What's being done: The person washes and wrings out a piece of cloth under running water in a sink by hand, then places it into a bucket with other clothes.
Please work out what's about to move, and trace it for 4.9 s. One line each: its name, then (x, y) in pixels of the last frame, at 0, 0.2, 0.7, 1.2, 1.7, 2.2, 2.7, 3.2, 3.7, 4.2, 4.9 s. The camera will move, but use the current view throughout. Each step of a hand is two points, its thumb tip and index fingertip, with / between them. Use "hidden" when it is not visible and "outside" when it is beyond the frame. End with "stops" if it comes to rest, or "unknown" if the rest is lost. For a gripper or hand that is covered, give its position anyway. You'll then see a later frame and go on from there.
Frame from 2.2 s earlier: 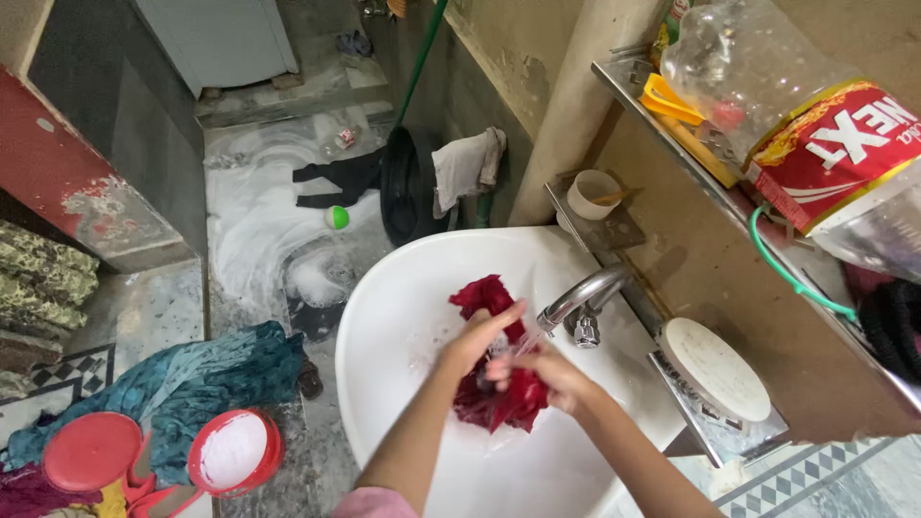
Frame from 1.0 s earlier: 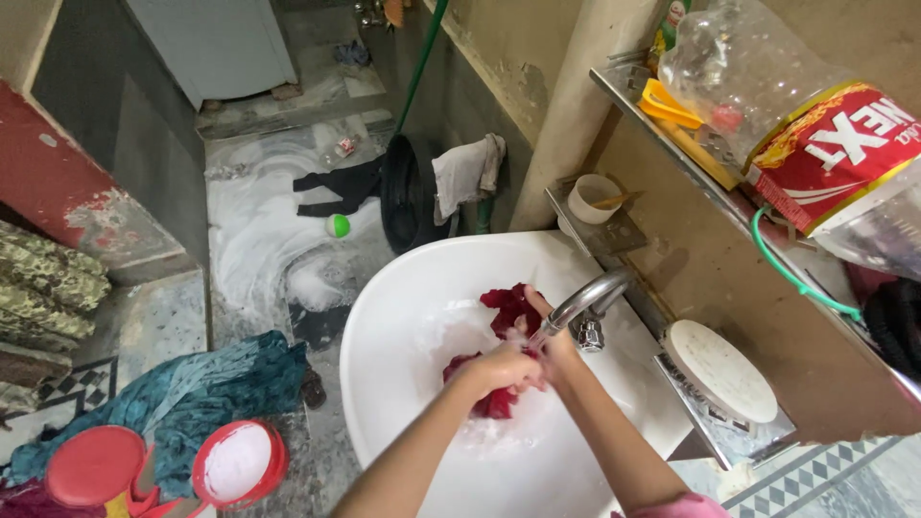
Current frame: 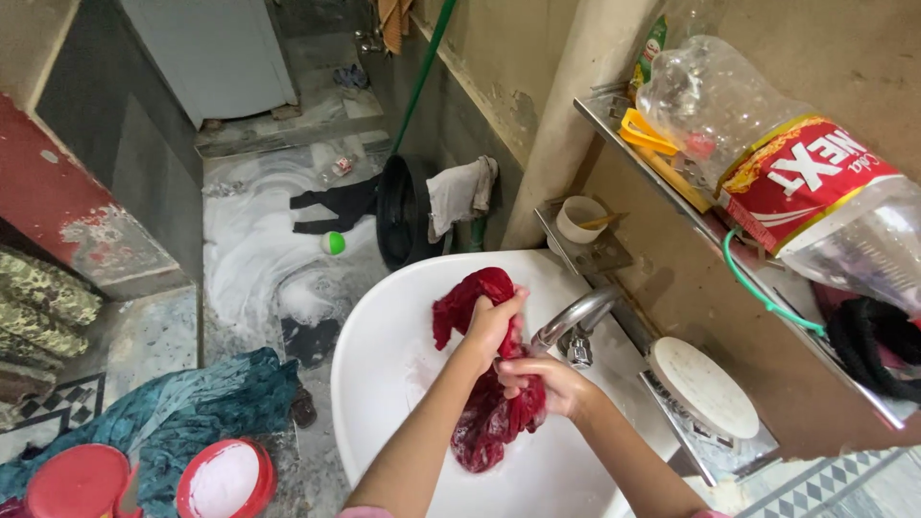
dark red cloth: (489, 367) (493, 373) (483, 360) (457, 377) (448, 381) (474, 373) (501, 385) (501, 368) (514, 376) (493, 383) (482, 418)
left hand: (524, 294)/(525, 298) (522, 301)/(517, 323) (511, 278)/(509, 304) (440, 340)/(412, 361) (417, 405)/(442, 349) (463, 365)/(455, 345) (523, 415)/(552, 402) (481, 406)/(499, 352) (527, 402)/(509, 374) (444, 340)/(449, 340) (506, 376)/(503, 384)
right hand: (506, 364)/(508, 359) (490, 381)/(493, 359) (495, 371)/(498, 352) (495, 388)/(500, 363) (472, 354)/(476, 339) (522, 377)/(534, 363) (541, 379)/(505, 375) (548, 345)/(516, 331) (554, 371)/(521, 357) (530, 358)/(519, 353) (475, 438)/(489, 418)

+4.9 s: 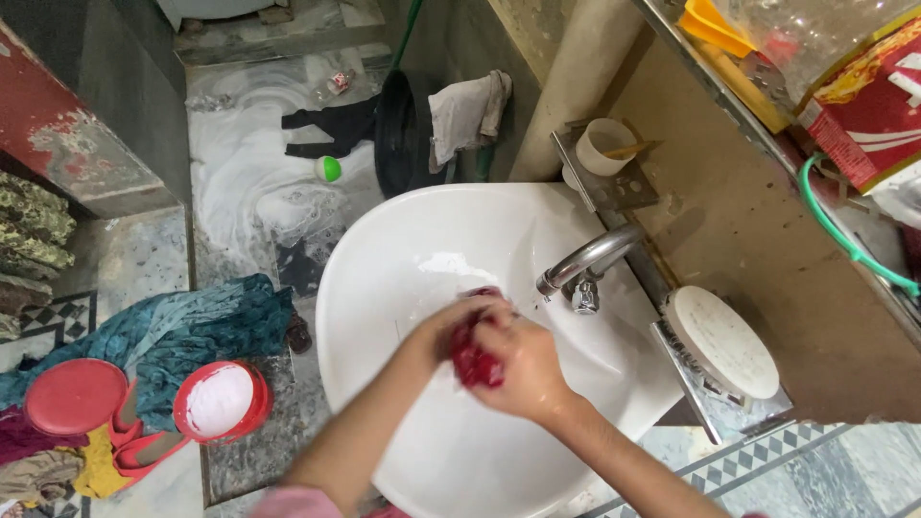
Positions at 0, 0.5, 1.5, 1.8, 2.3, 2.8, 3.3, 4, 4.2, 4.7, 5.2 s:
dark red cloth: (476, 350) (436, 419) (473, 418) (457, 410) (439, 389) (520, 345) (545, 333) (475, 398) (477, 399) (462, 400) (484, 356)
left hand: (505, 306)/(501, 315) (483, 379)/(490, 372) (484, 424)/(498, 414) (482, 400)/(486, 387) (418, 352)/(413, 339) (501, 303)/(500, 286) (541, 283)/(530, 269) (455, 334)/(450, 330) (491, 346)/(488, 338) (515, 398)/(488, 339) (481, 326)/(489, 333)
right hand: (467, 372)/(483, 352) (418, 432)/(419, 423) (405, 465)/(405, 453) (416, 478)/(414, 466) (492, 316)/(481, 316) (532, 306)/(515, 292) (567, 310)/(552, 293) (530, 334)/(512, 319) (525, 309)/(505, 303) (531, 326)/(506, 327) (527, 316)/(508, 318)

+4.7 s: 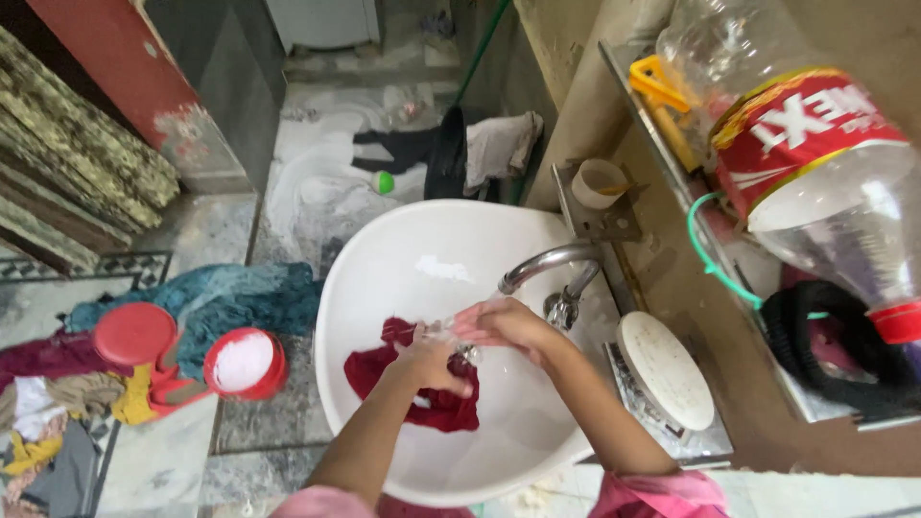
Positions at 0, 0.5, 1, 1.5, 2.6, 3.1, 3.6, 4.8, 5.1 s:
dark red cloth: (417, 386) (451, 355) (447, 374) (435, 367) (468, 327) (444, 334) (419, 324) (457, 344) (449, 330)
left hand: (465, 394)/(455, 338) (452, 325)/(461, 336) (470, 335)/(457, 312) (434, 336)/(432, 322) (417, 337)/(413, 287) (444, 307)/(461, 276) (348, 313)/(354, 280) (463, 368)/(484, 348) (418, 359)/(441, 336)
right hand: (481, 324)/(461, 322) (478, 313)/(463, 313) (487, 316)/(471, 317) (461, 430)/(438, 383) (508, 316)/(509, 303) (449, 375)/(462, 320) (453, 340)/(462, 302) (483, 331)/(442, 331) (487, 308)/(458, 294)

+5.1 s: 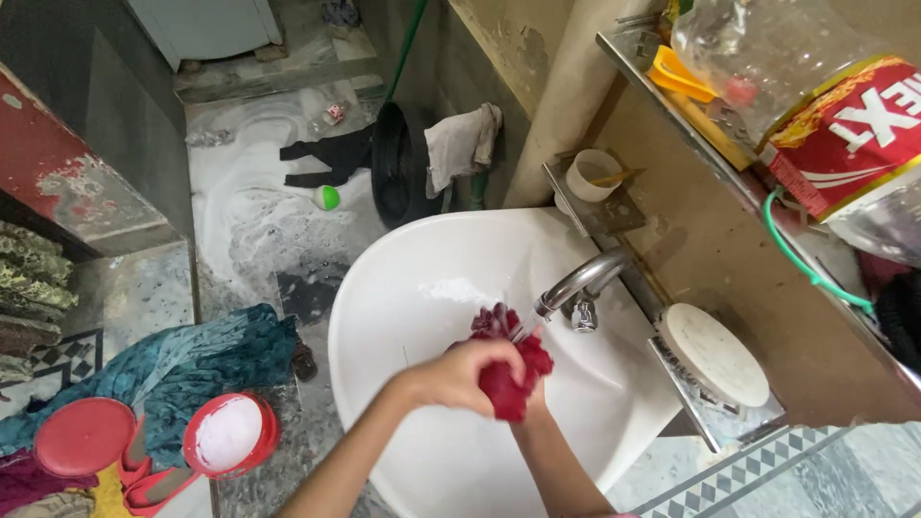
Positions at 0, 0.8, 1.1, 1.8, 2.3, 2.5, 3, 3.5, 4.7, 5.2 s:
dark red cloth: (508, 367) (498, 339) (509, 347) (436, 432) (448, 437) (480, 405) (514, 381) (477, 409) (499, 388) (458, 387)
left hand: (499, 412)/(516, 383) (485, 343)/(480, 306) (480, 316)/(500, 316) (525, 410)/(516, 422) (516, 416)/(502, 419) (530, 385)/(517, 387) (524, 335)/(523, 349) (487, 357)/(472, 339) (478, 380)/(474, 363) (453, 366)/(439, 344)
right hand: (530, 330)/(495, 322) (539, 318)/(515, 308) (531, 316)/(528, 308) (437, 459)/(430, 428) (439, 464)/(440, 449) (449, 438)/(452, 425) (512, 389)/(527, 361) (513, 344)/(500, 341) (494, 404)/(494, 372) (482, 381)/(491, 354)

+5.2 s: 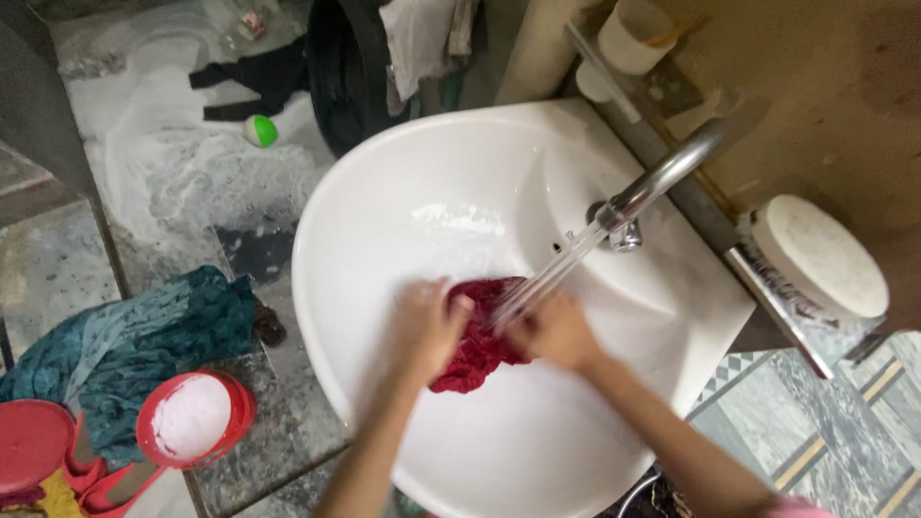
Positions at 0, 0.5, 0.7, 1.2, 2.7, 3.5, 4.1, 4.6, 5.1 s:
dark red cloth: (478, 331) (495, 324) (498, 322) (499, 322) (502, 320) (498, 325) (495, 351) (475, 329) (495, 341)
left hand: (470, 307)/(446, 283) (488, 314)/(481, 293) (487, 311)/(479, 292) (485, 307)/(476, 289) (489, 310)/(479, 290) (487, 312)/(476, 293) (502, 326)/(464, 315) (425, 290)/(417, 281) (495, 356)/(508, 349)
right hand: (509, 321)/(515, 287) (487, 337)/(513, 313) (485, 333)/(514, 313) (486, 330)/(514, 313) (496, 330)/(512, 311) (496, 332)/(508, 315) (536, 325)/(553, 318) (538, 273)/(530, 254) (523, 304)/(515, 312)

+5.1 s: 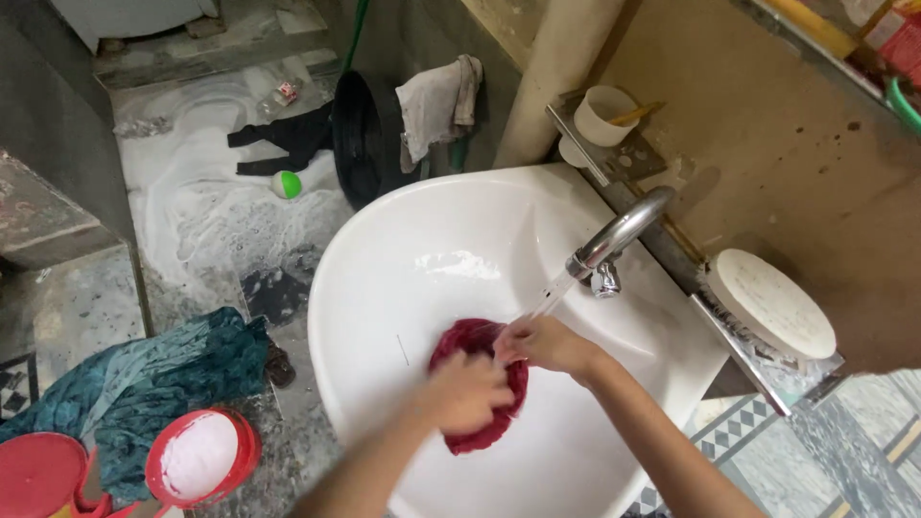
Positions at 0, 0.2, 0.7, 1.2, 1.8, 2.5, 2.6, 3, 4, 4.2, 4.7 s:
dark red cloth: (478, 381) (436, 317) (455, 301) (474, 302) (492, 312) (532, 322) (530, 319) (526, 329) (519, 341) (505, 341) (557, 306)
left hand: (478, 395)/(490, 389) (485, 368)/(485, 334) (476, 371)/(464, 314) (469, 357)/(473, 333) (465, 248)/(465, 273) (517, 306)/(501, 285) (498, 282)/(487, 276) (492, 281)/(483, 265) (559, 324)/(551, 266) (528, 295)/(503, 245) (583, 336)/(569, 295)
right hand: (500, 346)/(495, 353) (506, 341)/(493, 343) (494, 337)/(488, 331) (498, 346)/(487, 343) (536, 321)/(504, 306) (584, 303)/(577, 278) (603, 296)/(615, 284) (593, 302)/(589, 299) (539, 361)/(530, 307) (534, 319)/(533, 307) (620, 287)/(612, 265)

